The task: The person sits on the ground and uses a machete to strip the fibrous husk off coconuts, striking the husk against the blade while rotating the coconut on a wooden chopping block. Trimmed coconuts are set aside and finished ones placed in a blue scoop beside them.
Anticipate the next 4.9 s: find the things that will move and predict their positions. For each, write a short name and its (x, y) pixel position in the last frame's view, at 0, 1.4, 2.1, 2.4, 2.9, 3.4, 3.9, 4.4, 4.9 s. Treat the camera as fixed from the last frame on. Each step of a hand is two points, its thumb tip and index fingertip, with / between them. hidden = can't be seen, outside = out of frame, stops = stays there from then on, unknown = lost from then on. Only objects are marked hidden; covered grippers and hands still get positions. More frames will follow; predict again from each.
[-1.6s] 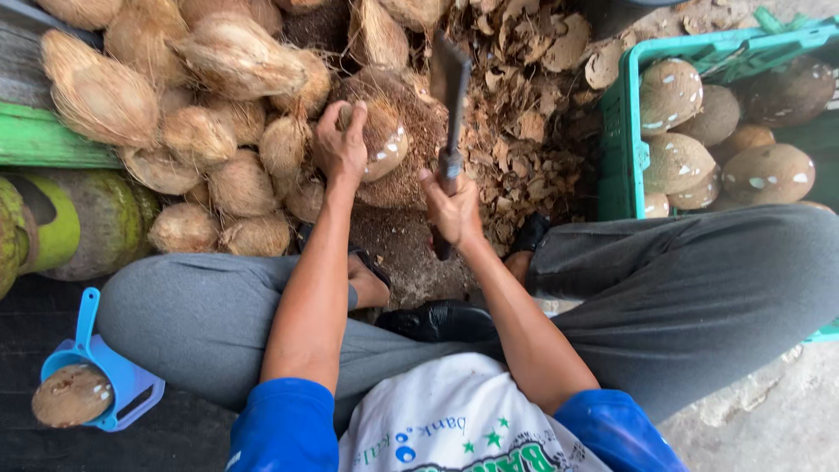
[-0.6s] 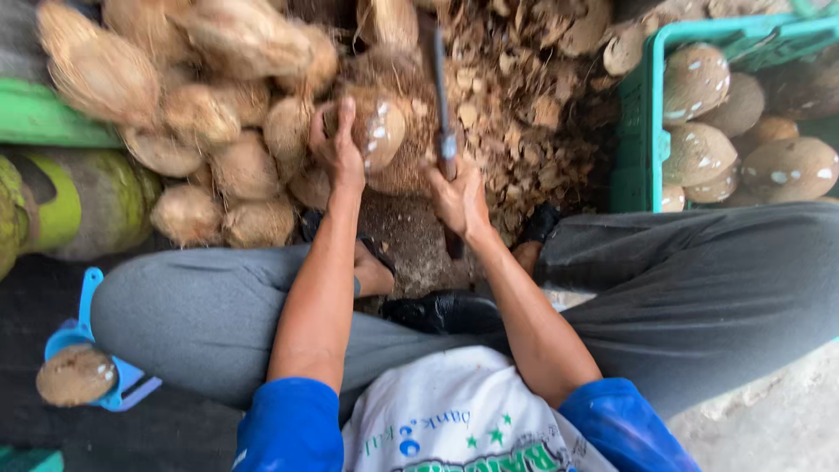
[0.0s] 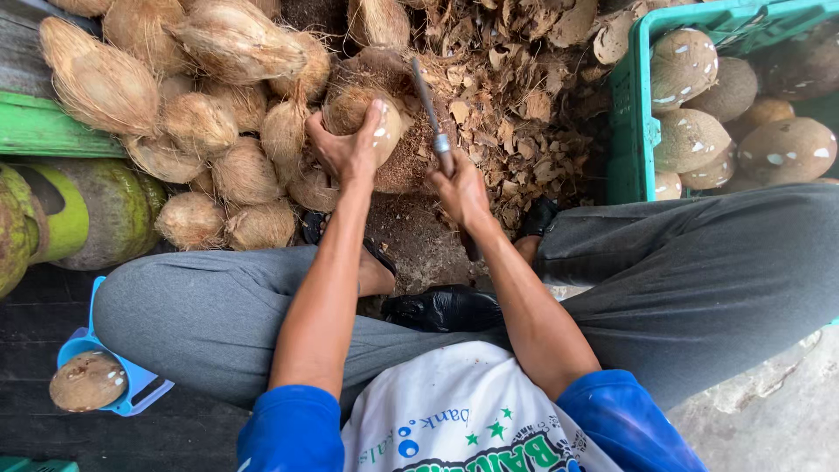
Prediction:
machete with wooden handle: (440, 142) (430, 147) (452, 141) (451, 133) (434, 151) (434, 156) (440, 154) (452, 154) (433, 170)
partly trimmed coconut with white spots: (364, 125) (378, 125) (381, 127) (382, 124) (383, 127) (381, 132) (375, 131) (384, 130) (372, 130)
left hand: (373, 110)/(325, 110) (362, 80)/(361, 91) (365, 84)/(364, 93) (365, 86)/(366, 97) (367, 90)/(365, 97) (368, 88)/(361, 90) (348, 100)/(349, 97) (365, 103)/(356, 99) (345, 98)/(341, 102)
right hand: (431, 171)/(440, 170) (421, 164)/(442, 188) (429, 161)/(442, 181) (424, 165)/(440, 185) (419, 170)/(436, 192) (426, 177)/(443, 191) (430, 179)/(448, 195) (436, 176)/(447, 192) (420, 195)/(426, 208)

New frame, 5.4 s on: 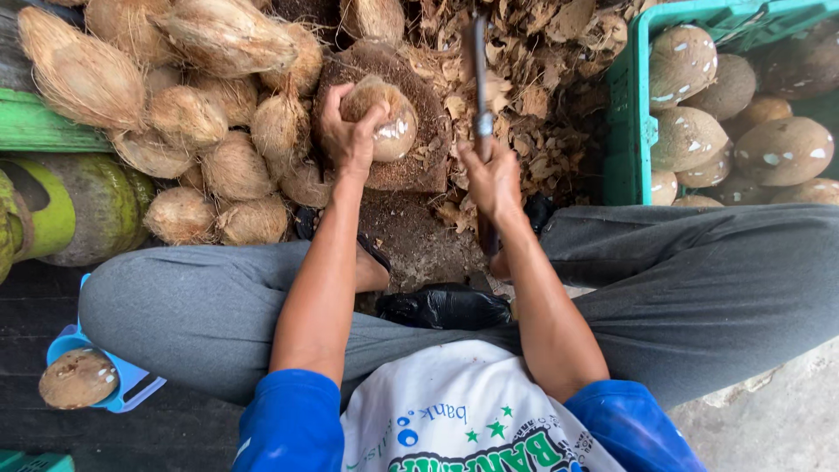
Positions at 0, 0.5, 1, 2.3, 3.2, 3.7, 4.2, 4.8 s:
machete with wooden handle: (484, 123) (453, 127) (471, 115) (434, 142) (442, 145) (445, 151) (437, 155) (428, 160)
partly trimmed coconut with white spots: (381, 121) (382, 117) (382, 114) (377, 116) (381, 116) (386, 120) (381, 118) (362, 122)
left hand: (381, 100)/(354, 83) (361, 74)/(365, 84) (362, 76)/(365, 87) (358, 82)/(344, 82) (358, 82)/(348, 85) (369, 86)/(348, 86) (369, 91)/(349, 86) (338, 86)/(334, 99)
right hand: (462, 148)/(471, 166) (433, 157)/(447, 180) (434, 154)/(446, 178) (417, 161)/(439, 184) (427, 164)/(437, 185) (429, 169)/(435, 184) (425, 179)/(435, 198) (421, 190)/(430, 204)

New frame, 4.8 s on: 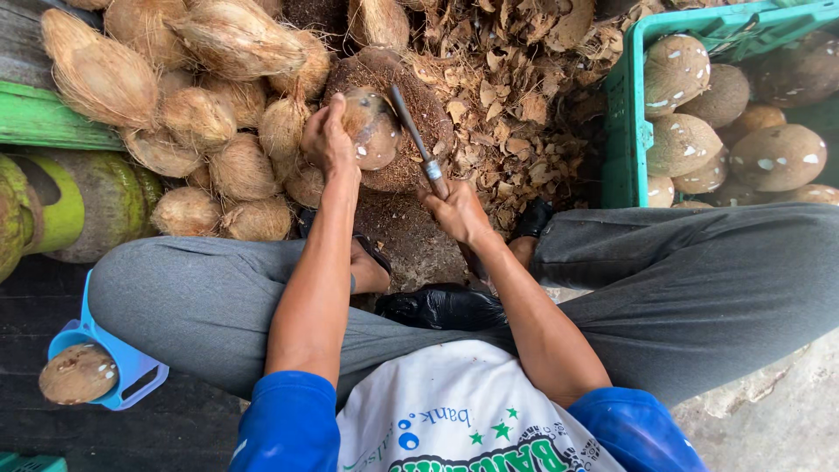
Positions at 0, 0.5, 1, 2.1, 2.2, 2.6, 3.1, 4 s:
machete with wooden handle: (430, 167) (438, 164) (445, 149) (431, 164) (415, 168) (452, 143) (459, 134) (444, 146)
partly trimmed coconut with white spots: (366, 130) (382, 125) (383, 130) (356, 138) (353, 136) (385, 131) stops
left hand: (343, 94)/(340, 107) (371, 80)/(355, 92) (373, 85)/(356, 98) (317, 112)/(320, 113) (326, 111)/(329, 116) (377, 106)/(350, 104) (372, 104)/(353, 105) (362, 107)/(348, 106)
right hand: (422, 196)/(431, 209) (422, 182)/(430, 199) (421, 176)/(435, 198) (414, 188)/(429, 203) (407, 194)/(423, 207) (433, 170)/(445, 192) stops

